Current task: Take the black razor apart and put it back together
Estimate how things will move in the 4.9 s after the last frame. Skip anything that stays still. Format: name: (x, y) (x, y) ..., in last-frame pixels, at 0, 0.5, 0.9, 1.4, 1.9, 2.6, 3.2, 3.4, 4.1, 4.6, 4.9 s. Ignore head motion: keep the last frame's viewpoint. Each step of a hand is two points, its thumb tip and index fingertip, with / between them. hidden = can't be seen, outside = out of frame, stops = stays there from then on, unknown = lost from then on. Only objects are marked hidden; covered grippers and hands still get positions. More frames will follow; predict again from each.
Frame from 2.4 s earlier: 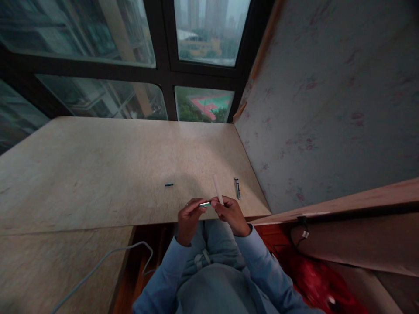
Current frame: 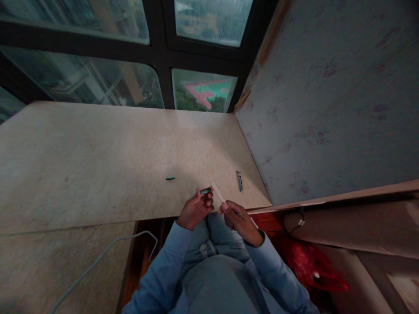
black and green razor head: (206, 191) (212, 191) (210, 189) (209, 188) (210, 189) (210, 190) (214, 192) (212, 195) (212, 195) (215, 195) (211, 195)
left hand: (200, 187)/(212, 190) (205, 185)/(217, 189) (205, 185)/(216, 188) (205, 185)/(216, 186) (206, 187)/(215, 188) (206, 187)/(217, 189) (208, 191)/(217, 191) stops
right hand: (224, 204)/(219, 215) (222, 205)/(218, 217) (226, 201)/(224, 211) (226, 201)/(225, 210) (226, 201)/(224, 209) (226, 204)/(223, 212) (225, 210)/(223, 218) (228, 206)/(224, 213) (229, 209)/(227, 216) (225, 213)/(221, 220) (227, 209)/(223, 215)

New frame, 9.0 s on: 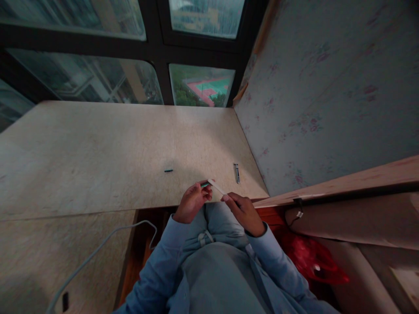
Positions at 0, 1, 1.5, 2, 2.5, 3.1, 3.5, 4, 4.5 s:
black and green razor head: (206, 184) (203, 184) (206, 183) (215, 189) (216, 190) (219, 189) (217, 192) stops
white toothbrush: (224, 194) (221, 194) (224, 191) (223, 187) (227, 187) (232, 185) (232, 188) (230, 190) (230, 193)
left hand: (200, 185)/(211, 182) (199, 179)/(210, 179) (200, 181)/(210, 182) (212, 189)/(218, 187) (211, 187)/(219, 188) (213, 190)/(215, 189) (211, 191)/(218, 190) (210, 192)/(222, 193) (212, 193)/(221, 194)
right hand: (224, 197)/(222, 205) (220, 199)/(219, 206) (225, 196)/(222, 202) (215, 196)/(213, 187) (217, 192)/(215, 188) (219, 192)/(219, 187) (219, 194)/(218, 192) (218, 197)/(216, 193) (222, 200)/(218, 192)

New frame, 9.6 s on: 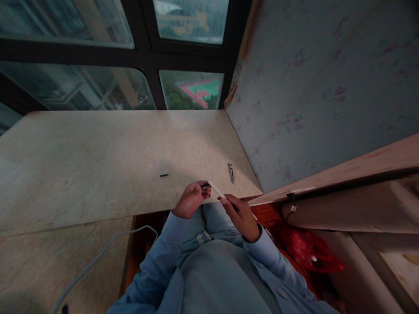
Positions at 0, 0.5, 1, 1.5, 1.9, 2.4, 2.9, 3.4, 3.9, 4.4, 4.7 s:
black and green razor head: (206, 186) (210, 186) (212, 186) (213, 187) (213, 187) (207, 184) (205, 186) (204, 187) (199, 185) (207, 183) (222, 180)
white toothbrush: (223, 196) (221, 199) (224, 200) (227, 200) (228, 200) (238, 185) (244, 174) stops
left hand: (199, 187)/(208, 184) (204, 185)/(215, 185) (206, 183)/(218, 185) (207, 183)/(218, 186) (208, 184)/(218, 185) (202, 181)/(212, 184) (203, 183)/(210, 186) (202, 186)/(207, 187) (198, 185)/(201, 184) (211, 186)/(208, 181) (228, 185)/(222, 178)
right hand: (223, 201)/(216, 200) (223, 204)/(216, 204) (225, 205)/(218, 204) (228, 205)/(221, 204) (229, 205)/(222, 204) (240, 190)/(235, 188) (246, 178)/(243, 174) (247, 178)/(244, 173) (246, 178)/(244, 173) (244, 179)/(242, 174) (246, 184)/(244, 179)

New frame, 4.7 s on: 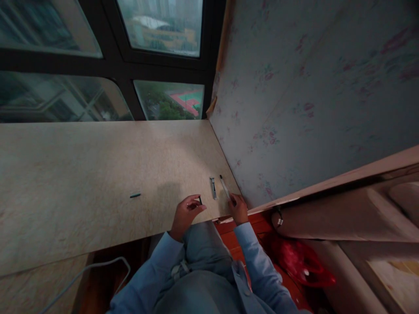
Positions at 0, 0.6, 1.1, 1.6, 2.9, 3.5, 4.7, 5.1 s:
black and green razor head: (200, 201) (216, 193) hidden hidden (234, 193) stops
thin black razor strip: (135, 195) (135, 195) (135, 195) (135, 195) (135, 195) (139, 198) (171, 210) (186, 209)
left hand: (206, 206)/(201, 197) (223, 200)/(219, 192) (236, 196)/(231, 192) (238, 197)/(232, 194) (138, 198)/(127, 191) (142, 201)/(136, 191) (172, 216)/(169, 201) (183, 215)/(177, 200)
right hand: (230, 200)/(228, 194) (231, 203)/(229, 198) (237, 209)/(233, 205) (240, 214)/(236, 211) (207, 211)/(201, 211) (179, 218)/(173, 220) (172, 213)/(172, 213) (186, 210)/(182, 210)

